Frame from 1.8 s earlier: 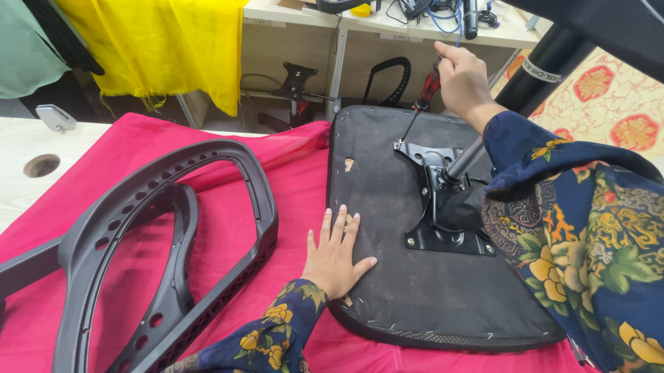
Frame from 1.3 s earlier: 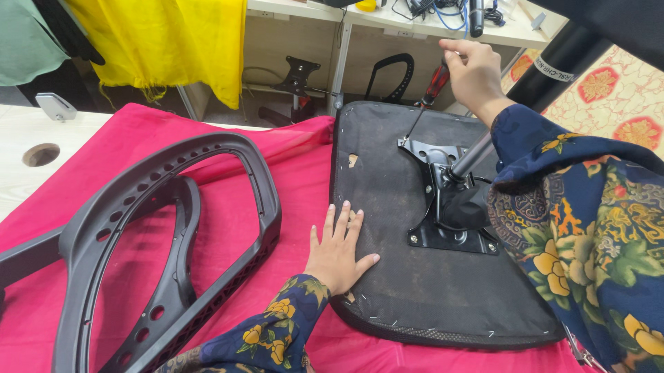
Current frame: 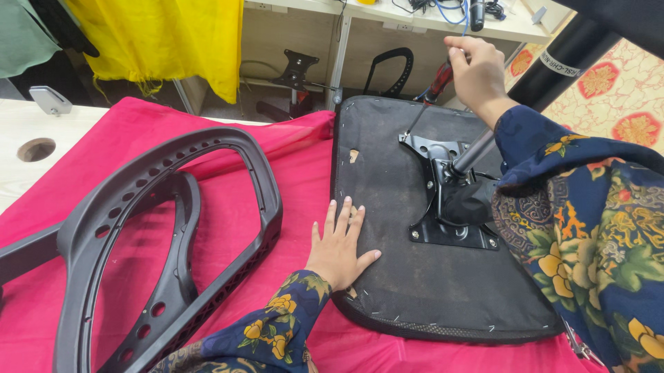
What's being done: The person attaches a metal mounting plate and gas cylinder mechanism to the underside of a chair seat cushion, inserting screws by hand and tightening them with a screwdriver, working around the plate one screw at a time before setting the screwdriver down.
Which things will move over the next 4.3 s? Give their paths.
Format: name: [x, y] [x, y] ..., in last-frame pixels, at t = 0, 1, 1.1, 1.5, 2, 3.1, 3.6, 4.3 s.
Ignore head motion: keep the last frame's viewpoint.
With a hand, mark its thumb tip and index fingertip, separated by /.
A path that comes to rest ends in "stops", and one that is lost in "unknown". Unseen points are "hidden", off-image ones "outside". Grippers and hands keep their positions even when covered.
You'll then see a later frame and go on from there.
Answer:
right hand: [455, 50]/[449, 42] [450, 57]/[449, 47] [452, 54]/[451, 37] [450, 57]/[443, 58] [447, 59]/[446, 56] [448, 60]/[442, 62] [443, 59]/[440, 57] [449, 63]/[445, 61]

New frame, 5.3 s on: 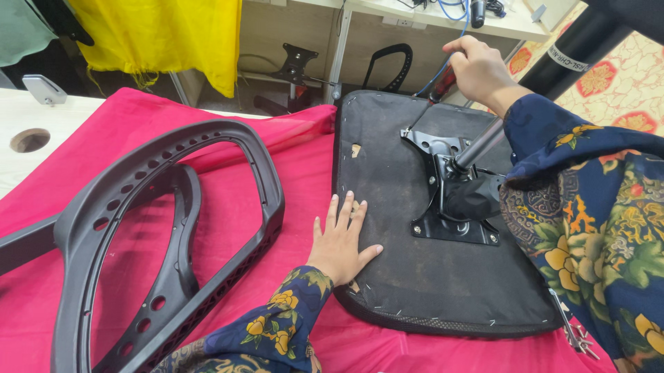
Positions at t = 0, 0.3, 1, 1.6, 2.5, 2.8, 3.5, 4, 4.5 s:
right hand: [455, 51]/[446, 50] [448, 50]/[443, 51] [453, 50]/[449, 43] [452, 54]/[449, 53] [445, 61]/[443, 52] [440, 65]/[452, 60] [446, 62]/[447, 50] [447, 67]/[450, 54] [442, 67]/[446, 53]

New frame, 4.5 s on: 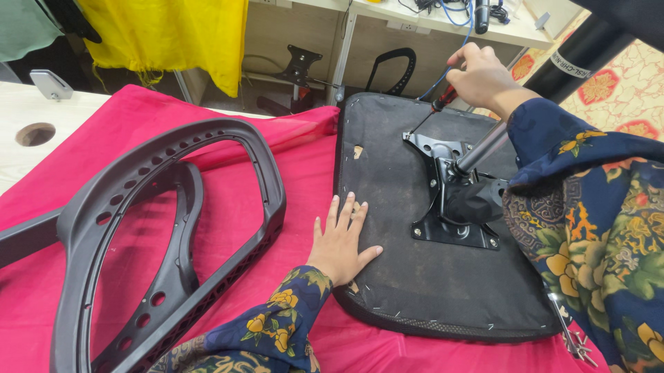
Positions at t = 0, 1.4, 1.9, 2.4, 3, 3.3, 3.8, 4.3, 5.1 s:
right hand: [448, 74]/[453, 60] [446, 77]/[457, 72] [449, 74]/[458, 68] [450, 71]/[455, 61] [451, 72]/[454, 69] [449, 77]/[453, 65] [447, 76]/[456, 67] [448, 76]/[451, 74] [449, 78]/[453, 62]

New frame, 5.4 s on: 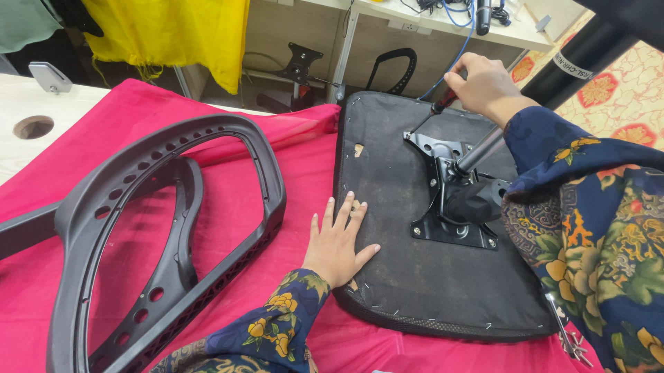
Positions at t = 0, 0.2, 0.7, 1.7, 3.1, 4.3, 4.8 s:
right hand: [446, 77]/[455, 75] [448, 81]/[456, 63] [449, 81]/[452, 69] [446, 81]/[455, 77] [448, 92]/[460, 66] [446, 87]/[453, 69] [443, 86]/[451, 74]

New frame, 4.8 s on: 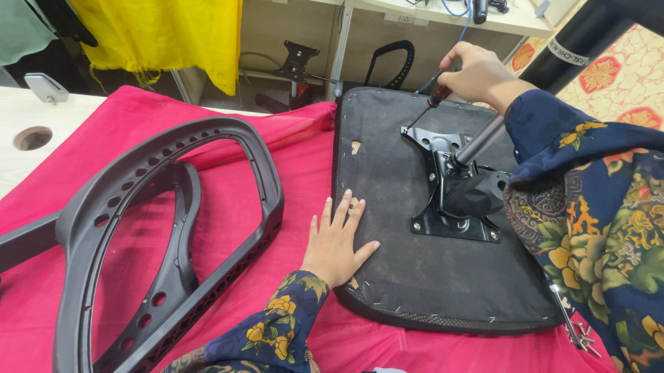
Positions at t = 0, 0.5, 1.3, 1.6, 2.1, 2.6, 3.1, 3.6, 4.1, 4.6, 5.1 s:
right hand: [440, 78]/[447, 66] [440, 78]/[450, 85] [450, 82]/[449, 71] [444, 77]/[452, 79] [443, 77]/[448, 82] [445, 82]/[449, 74] [444, 85]/[448, 73] [445, 90]/[447, 75] [444, 90]/[447, 71] [434, 79]/[445, 81] [438, 80]/[453, 79]

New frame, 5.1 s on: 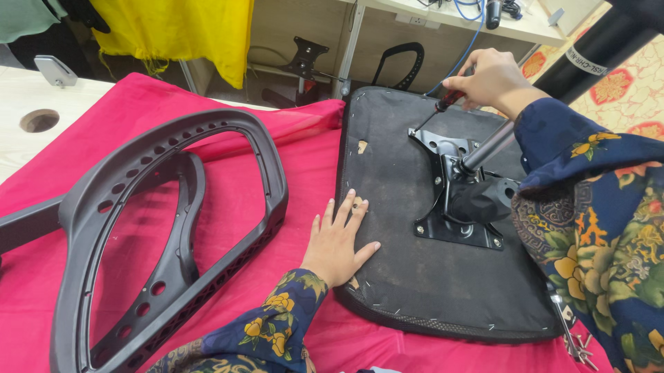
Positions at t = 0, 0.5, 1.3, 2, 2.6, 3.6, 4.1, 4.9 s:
right hand: [450, 84]/[464, 84] [458, 69]/[461, 66] [457, 79]/[462, 82] [453, 88]/[459, 68] [446, 90]/[457, 97] [455, 92]/[462, 87] [454, 90]/[464, 76] [455, 92]/[464, 92]

